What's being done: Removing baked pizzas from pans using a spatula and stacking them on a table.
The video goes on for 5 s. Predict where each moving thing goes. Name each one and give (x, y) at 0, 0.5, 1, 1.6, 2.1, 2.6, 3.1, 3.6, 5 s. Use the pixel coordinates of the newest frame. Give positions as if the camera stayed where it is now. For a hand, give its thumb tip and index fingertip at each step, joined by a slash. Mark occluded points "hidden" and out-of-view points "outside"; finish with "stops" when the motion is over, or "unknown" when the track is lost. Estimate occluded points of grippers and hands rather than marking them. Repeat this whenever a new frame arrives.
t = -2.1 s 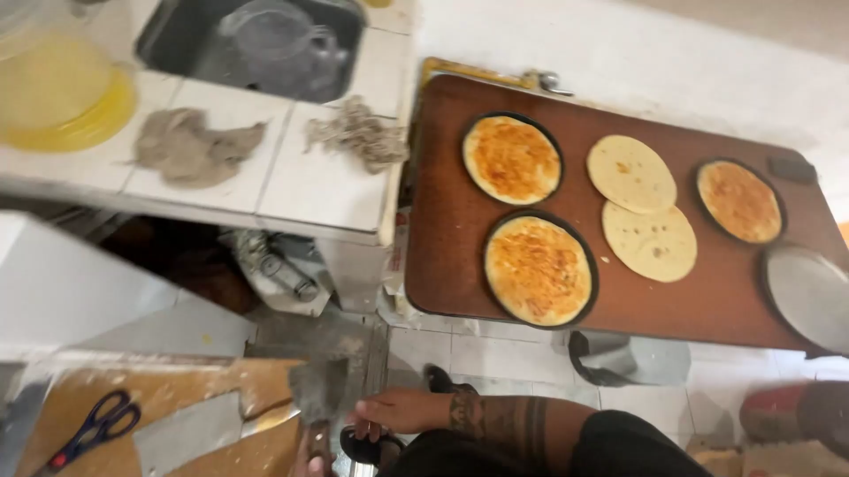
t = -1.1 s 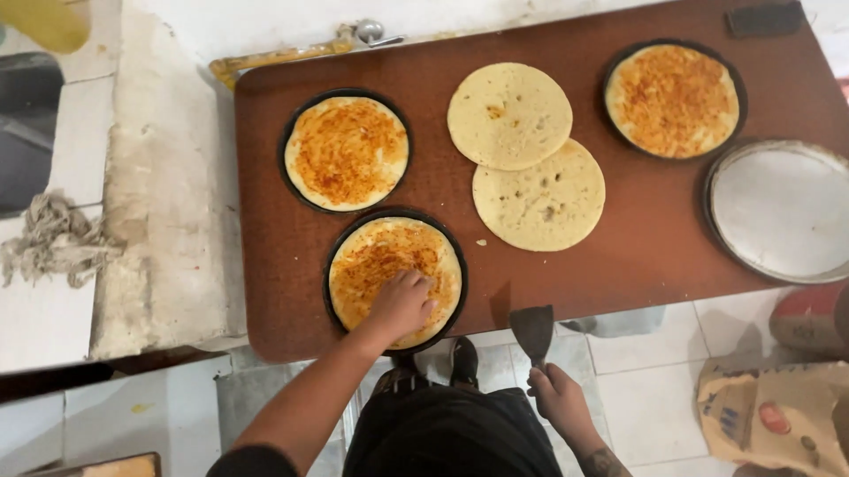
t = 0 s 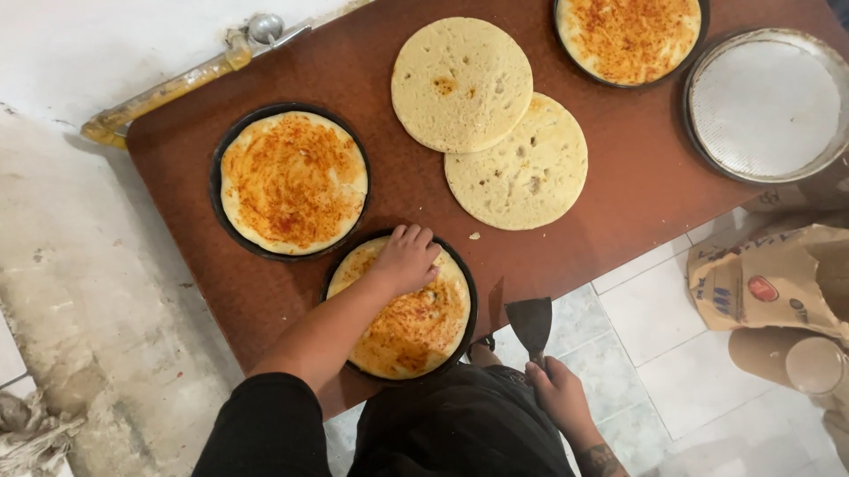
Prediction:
metal spatula with wooden handle: (532, 331) (505, 312) (473, 286) (465, 280) (465, 282) (465, 283) (474, 279) (506, 302) (468, 268)
left hand: (437, 268)/(431, 253) (445, 295)/(453, 270) (443, 294)/(443, 272) (439, 292)/(445, 268) (442, 289)/(438, 271) (444, 294)/(447, 267) (448, 302)/(453, 271) (452, 307)/(451, 276) (447, 289)/(451, 279)
right hand: (532, 365)/(536, 383) (522, 345)/(522, 315) (500, 288)/(508, 300) (481, 279)/(495, 282) (476, 272)/(481, 287) (485, 276)/(495, 280) (487, 278)/(507, 290) (526, 313)/(532, 307) (484, 264)/(495, 264)

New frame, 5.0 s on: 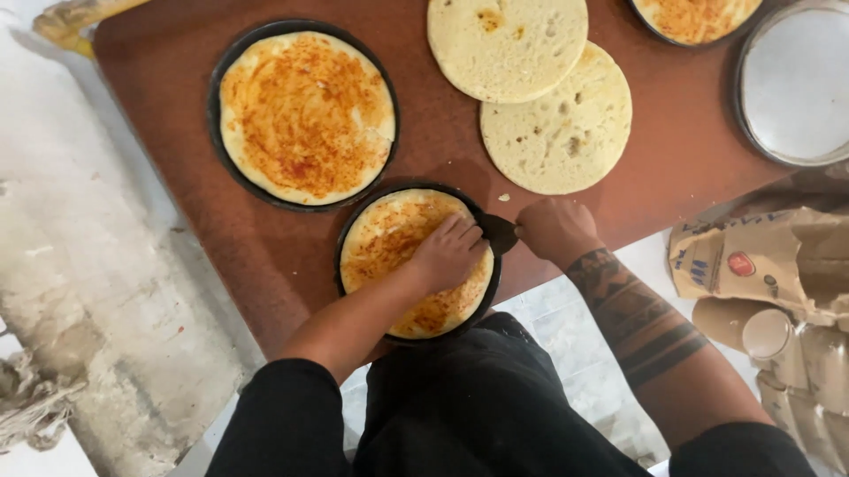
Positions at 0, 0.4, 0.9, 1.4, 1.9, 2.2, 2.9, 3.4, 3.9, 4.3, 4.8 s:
metal spatula with wooden handle: (501, 233) (499, 233) (504, 241) (507, 250) (504, 238) (491, 218) (462, 191) (450, 200) (434, 206) stops
baked pizza base with browned sauce: (417, 262) (418, 263) (418, 263) (418, 263) (418, 263) (418, 263) (418, 271) (415, 288) (415, 290) (417, 285) (424, 288)
round black pizza pan: (418, 262) (419, 262) (419, 262) (419, 262) (419, 262) (419, 262) (419, 272) (417, 288) (418, 290) (419, 287) (426, 289)
left hand: (479, 255)/(484, 245) (348, 258)/(331, 243) (343, 263)/(337, 242) (348, 262)/(340, 244) (349, 262)/(340, 243) (350, 261)/(340, 242) (361, 254)/(354, 236) (382, 236)/(378, 226) (354, 253)/(351, 249) (363, 238)/(366, 239) (357, 309)/(356, 305)
right hand: (520, 231)/(530, 232) (517, 232)/(520, 226) (518, 239)/(521, 234) (512, 248)/(520, 242) (510, 239)/(524, 242) (498, 221)/(511, 221) (460, 186)/(483, 179) (453, 200)/(473, 192) (440, 216)/(462, 209) (436, 206)/(449, 197) (432, 215)/(451, 203)

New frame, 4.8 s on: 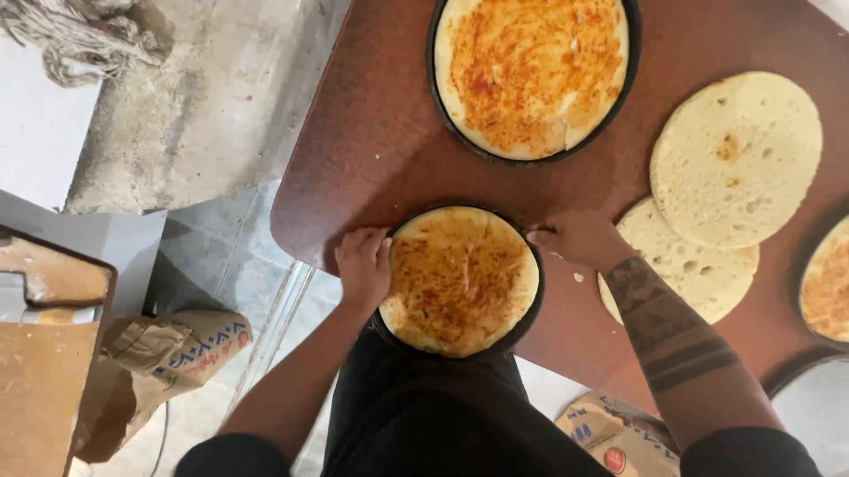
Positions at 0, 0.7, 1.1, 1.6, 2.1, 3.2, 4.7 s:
metal spatula with wooden handle: (531, 232) (528, 236) (512, 220) (502, 247) (505, 281) (489, 308) hidden
baked pizza base with browned sauce: (459, 281) (442, 269) (435, 270) (412, 273) (415, 272) (413, 278) (402, 275)
round black pizza pan: (459, 282) (440, 272) (434, 272) (413, 275) (418, 271) (406, 275) (406, 275)
left hand: (387, 237)/(388, 231) (452, 180)/(446, 184) (418, 192)/(414, 191) (344, 201)/(341, 191) (323, 266)/(323, 265) (476, 329)/(472, 291) (362, 288)/(322, 265)
right hand: (528, 237)/(546, 243) (529, 240)/(549, 243) (509, 224)/(530, 228) (516, 243)/(527, 243) (502, 293)/(509, 292) (493, 312)/(499, 305) (479, 288)/(475, 284)

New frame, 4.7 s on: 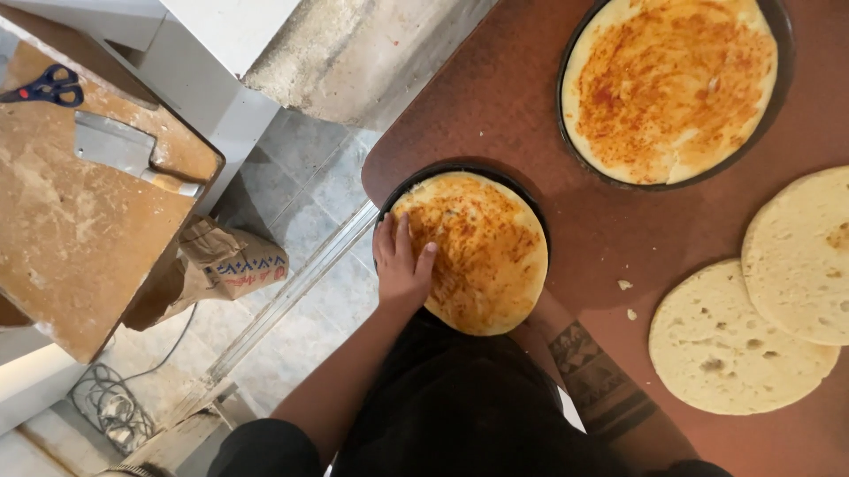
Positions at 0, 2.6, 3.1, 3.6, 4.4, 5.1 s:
metal spatula with wooden handle: hidden hidden hidden (691, 365) (669, 251) (649, 286)
baked pizza base with browned sauce: (467, 252) outside stops
baked pizza base with red sauce and cracked edge: (669, 87) (669, 87) (639, 85) (627, 150) (531, 224) (536, 224)
round black pizza pan: (674, 87) (674, 87) (640, 85) (627, 150) (530, 226) (534, 227)
left hand: (432, 248)/(403, 215) (761, 206)/(806, 174) (556, 102)/(522, 87) (539, 157)/(538, 139) (449, 251)/(427, 258) (487, 220)/(483, 178)

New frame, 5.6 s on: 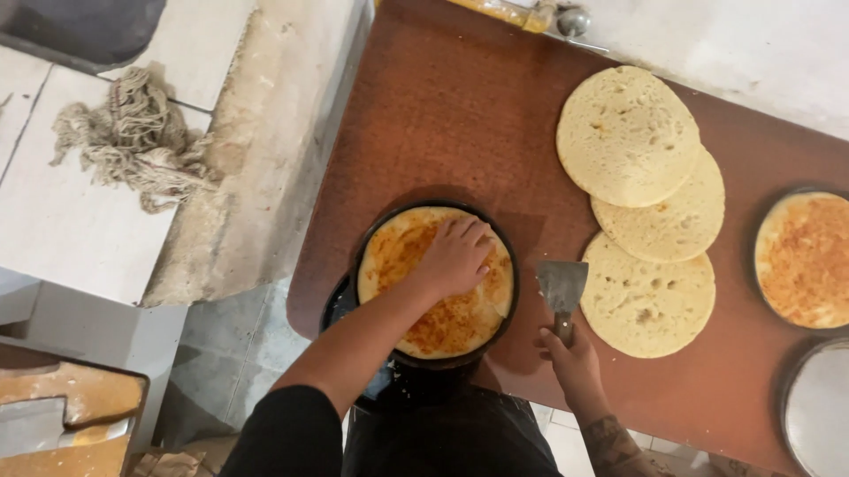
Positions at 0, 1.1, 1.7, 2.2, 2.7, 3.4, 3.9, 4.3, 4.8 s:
metal spatula with wooden handle: (562, 293) (538, 255) (534, 246) (535, 255) (518, 250) (501, 225) (507, 228) (504, 232) (509, 235)
left hand: (487, 267)/(487, 249) (491, 257)/(482, 242) (491, 260)/(496, 233) (481, 258)/(486, 240) (367, 247)/(367, 244) (388, 226)/(382, 222) (434, 209)/(432, 208) (466, 208)/(461, 216) (374, 256)/(366, 250)
right hand: (545, 331)/(543, 328) (555, 295)/(564, 273) (555, 281)/(559, 264) (564, 267)/(565, 257) (535, 254)/(553, 262) (499, 222)/(517, 225) (504, 228)/(532, 234) (508, 232)/(529, 239) (509, 230)/(514, 228)

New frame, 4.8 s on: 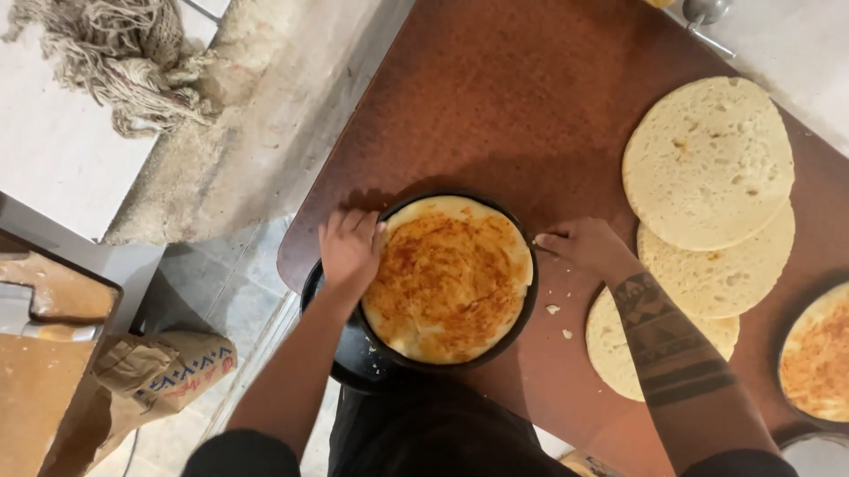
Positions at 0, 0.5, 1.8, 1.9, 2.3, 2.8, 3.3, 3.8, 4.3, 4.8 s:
metal spatula with wooden handle: (535, 244) (526, 233) (508, 205) (505, 201) (512, 204) hidden hidden hidden hidden hidden
baked pizza base with red sauce and cracked edge: (446, 280) (438, 272) (425, 247) (426, 245) (421, 237) (425, 241) (421, 245) (428, 244) (418, 248) (416, 254)
round black pizza pan: (447, 281) (435, 275) (425, 251) (427, 249) (421, 239) (427, 243) (425, 246) (431, 246) (425, 248) (421, 256)
left hand: (382, 227)/(375, 217) (437, 189)/(428, 185) (439, 160)/(430, 169) (454, 160)/(444, 167) (418, 129)/(423, 122) (339, 211)/(345, 203) (344, 202)/(351, 200) (342, 204)/(350, 203) stops
right hand: (537, 240)/(542, 235) (527, 228)/(532, 226) (510, 200)/(515, 199) (502, 201)/(508, 200) (512, 202)/(518, 201) (508, 270)/(513, 283) (491, 293)/(482, 286) (522, 280)/(517, 262) (499, 253)/(493, 252) (503, 251)/(511, 265)

